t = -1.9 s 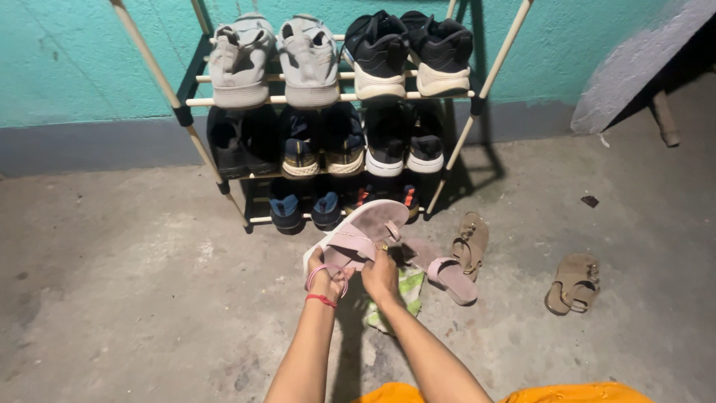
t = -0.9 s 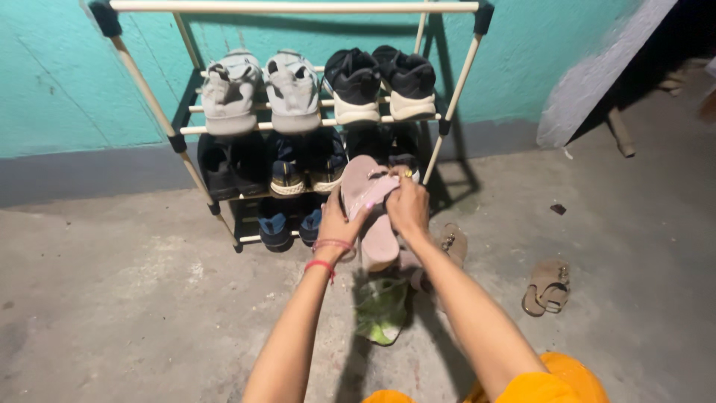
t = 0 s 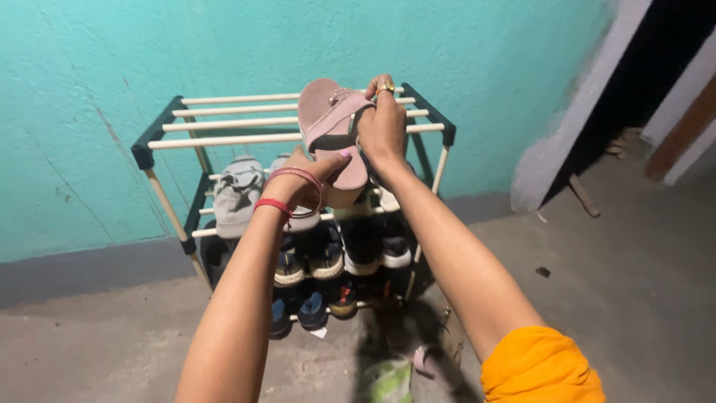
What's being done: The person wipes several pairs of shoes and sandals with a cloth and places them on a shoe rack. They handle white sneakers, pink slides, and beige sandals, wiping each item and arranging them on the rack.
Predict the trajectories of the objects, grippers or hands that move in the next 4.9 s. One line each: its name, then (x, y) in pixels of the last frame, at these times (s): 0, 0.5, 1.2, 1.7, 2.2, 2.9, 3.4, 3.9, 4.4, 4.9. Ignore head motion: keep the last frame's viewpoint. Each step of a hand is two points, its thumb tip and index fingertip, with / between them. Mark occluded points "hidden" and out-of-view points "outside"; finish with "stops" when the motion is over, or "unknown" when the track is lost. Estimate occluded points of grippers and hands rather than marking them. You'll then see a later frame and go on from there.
pink heeled sandal: (333, 134) (282, 113) (246, 100) (227, 98) (233, 110) (233, 110) hidden hidden hidden hidden
green and white cloth: (389, 382) (389, 382) (389, 382) (389, 382) (389, 382) (389, 382) (389, 382) (389, 382) (373, 401) (393, 383)
left hand: (347, 157)/(312, 148) (293, 143)/(254, 119) (259, 141)/(254, 124) (236, 127)/(223, 117) (255, 147)/(209, 99) (383, 209)/(367, 174) (415, 312)/(407, 281) (387, 367)/(386, 337) (379, 364)/(370, 350) (371, 348)/(363, 343)
right hand: (378, 107)/(373, 91) (315, 93)/(313, 83) (263, 141)/(256, 118) (239, 124)/(235, 110) (270, 136)/(273, 108) (406, 192)/(407, 167) (436, 308)/(436, 292) (398, 380)/(398, 357) outside/(380, 390) (398, 383)/(400, 374)

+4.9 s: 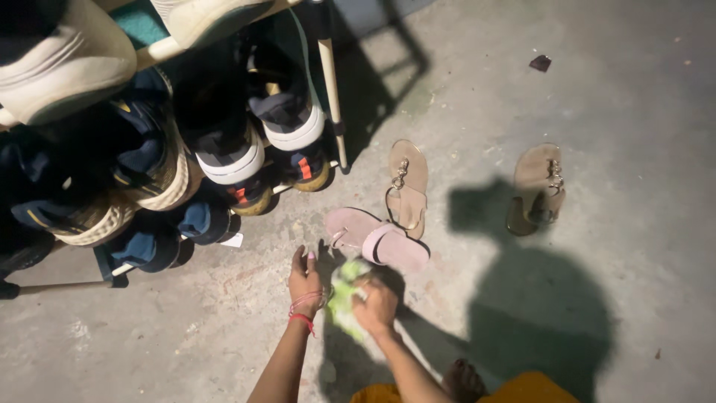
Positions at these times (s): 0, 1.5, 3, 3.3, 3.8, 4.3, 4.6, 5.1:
pink heeled sandal: (378, 240) (361, 231) (314, 275) (270, 299) (244, 307) (236, 344) (201, 360) (235, 377)
green and white cloth: (348, 297) (433, 237) (333, 297) (331, 331) (256, 338) (287, 347) (338, 329) (314, 341)
left hand: (311, 256)/(302, 248) (369, 238)/(378, 243) (301, 262)/(315, 267) (265, 290)/(292, 287) (227, 293)/(249, 292) (204, 335)/(248, 326) (176, 346)/(217, 336) (210, 351)/(242, 347)
right hand: (356, 293)/(357, 279) (446, 246)/(451, 236) (348, 299)/(337, 277) (357, 314)/(333, 294) (299, 314)/(257, 290) (330, 316)/(302, 302) (361, 290)/(342, 271) (344, 273)/(319, 259)

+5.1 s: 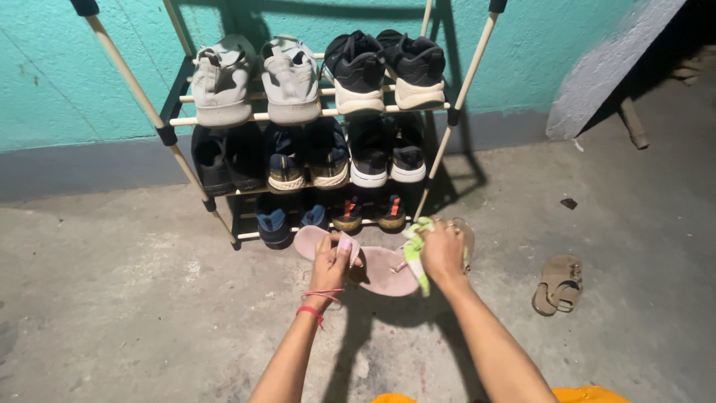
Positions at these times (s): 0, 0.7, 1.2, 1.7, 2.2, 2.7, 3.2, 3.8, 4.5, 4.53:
pink heeled sandal: (358, 263) (355, 263) (349, 245) (350, 277) (357, 291) (365, 271) (354, 265) (361, 272) (337, 238) (336, 238)
green and white cloth: (417, 249) (372, 252) (351, 263) (383, 249) (394, 290) (406, 239) (400, 220) (367, 231) (352, 241) (350, 250)
left hand: (348, 245)/(357, 258) (340, 236)/(348, 238) (308, 221)/(347, 232) (350, 239)/(346, 267) (376, 256)/(360, 271) (367, 264)/(366, 259) (355, 271)/(357, 266) (353, 278)/(355, 277) (331, 235)/(332, 230) (327, 234)/(328, 230)
right hand: (426, 240)/(414, 229) (382, 246)/(362, 228) (366, 290)/(344, 272) (388, 261)/(386, 240) (371, 298)/(371, 281) (399, 249)/(403, 235) (404, 250)/(392, 234) (379, 241)/(372, 228) (367, 275)/(353, 260) (369, 282)/(352, 267)

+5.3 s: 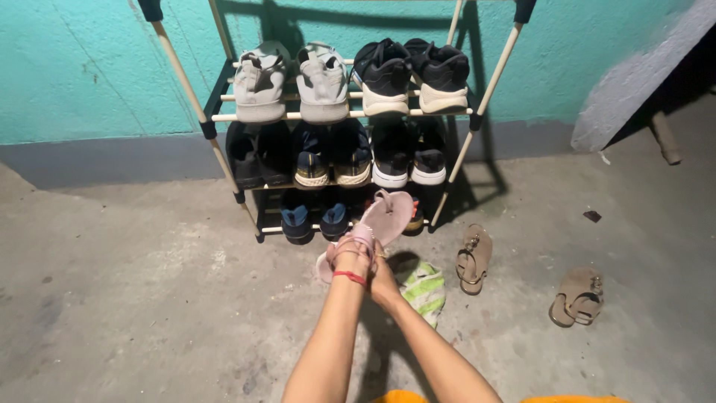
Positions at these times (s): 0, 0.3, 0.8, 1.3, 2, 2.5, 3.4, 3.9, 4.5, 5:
pink heeled sandal: (369, 232) (383, 225) (390, 94) outside outside outside outside outside hidden hidden
green and white cloth: (423, 293) (423, 293) (423, 293) (423, 293) (423, 293) (423, 293) (423, 293) (423, 293) (423, 293) (438, 256)
left hand: (347, 230)/(347, 225) (373, 217)/(364, 207) (379, 99)/(348, 82) outside outside outside (310, 26)/outside (427, 154)/(417, 108) (433, 258)/(430, 232) (412, 274)/(409, 258)
right hand: (357, 266)/(369, 239) (408, 234)/(404, 215) (437, 80)/(426, 53) outside outside outside outside (477, 142)/(480, 112) (464, 271)/(466, 255) (425, 304)/(424, 285)

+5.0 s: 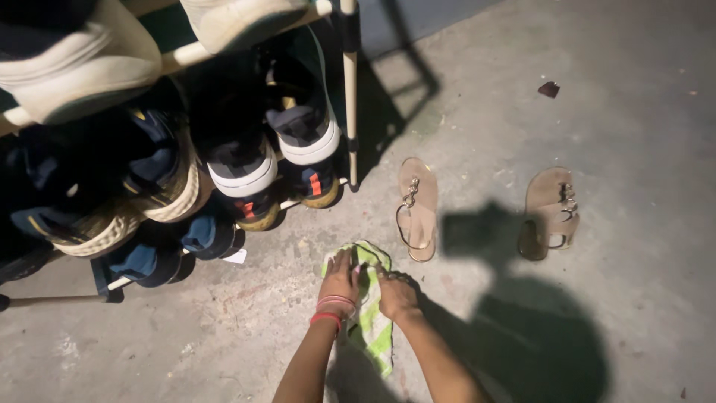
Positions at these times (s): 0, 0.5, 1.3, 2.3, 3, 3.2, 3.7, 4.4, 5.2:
green and white cloth: (369, 302) (377, 269) (463, 255) (429, 324) outside hidden outside hidden hidden
beige flat sandal: (417, 208) (417, 208) (410, 204) (392, 240) (309, 277) (291, 273) (243, 331) (213, 318) (240, 317)
left hand: (357, 268)/(347, 246) (359, 249)/(359, 252) (405, 208)/(411, 208) (361, 243)/(397, 225) (242, 303)/(313, 269) (225, 319)/(299, 281) (274, 364)/(283, 323) (260, 351)/(269, 330) (194, 325)/(230, 275)
right hand: (386, 296)/(378, 269) (385, 248)/(377, 248) (453, 266)/(461, 256) (420, 303)/(400, 276) (364, 340)/(331, 314) (299, 367)/(252, 356) (318, 318)/(280, 301) (257, 372)/(193, 375) (292, 351)/(257, 327)

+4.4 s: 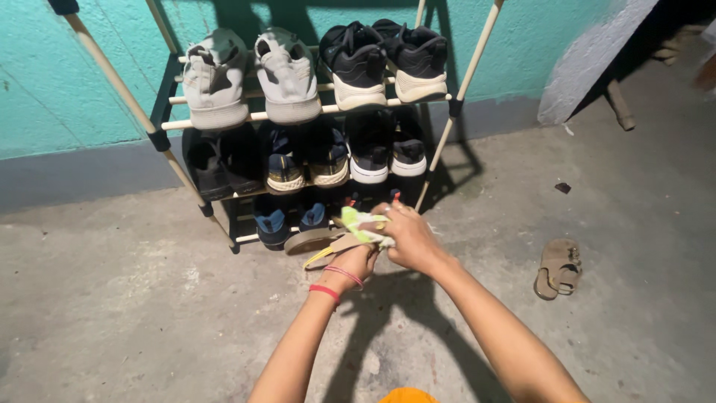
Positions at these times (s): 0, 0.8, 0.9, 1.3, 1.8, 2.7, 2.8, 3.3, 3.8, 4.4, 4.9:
green and white cloth: (365, 225) (402, 213) (398, 215) (416, 227) (390, 243) (402, 241) (397, 235) (410, 214) (464, 101) outside outside
beige flat sandal: (338, 241) (373, 230) (373, 225) (344, 208) (334, 216) (347, 210) (350, 204) (366, 170) outside outside outside
left hand: (377, 253)/(382, 245) (376, 204)/(386, 196) (375, 198)/(388, 195) (333, 199)/(324, 183) (305, 195)/(312, 177) (319, 195)/(314, 179) (322, 189)/(325, 172) (383, 159)/(381, 150) (399, 23)/(392, 21) outside outside
right hand: (394, 240)/(368, 228) (408, 242)/(399, 219) (399, 251)/(392, 225) (420, 249)/(405, 226) (400, 264)/(382, 246) (389, 249)/(397, 234) (375, 241)/(387, 219) (398, 211)/(401, 184) (468, 36)/outside outside outside

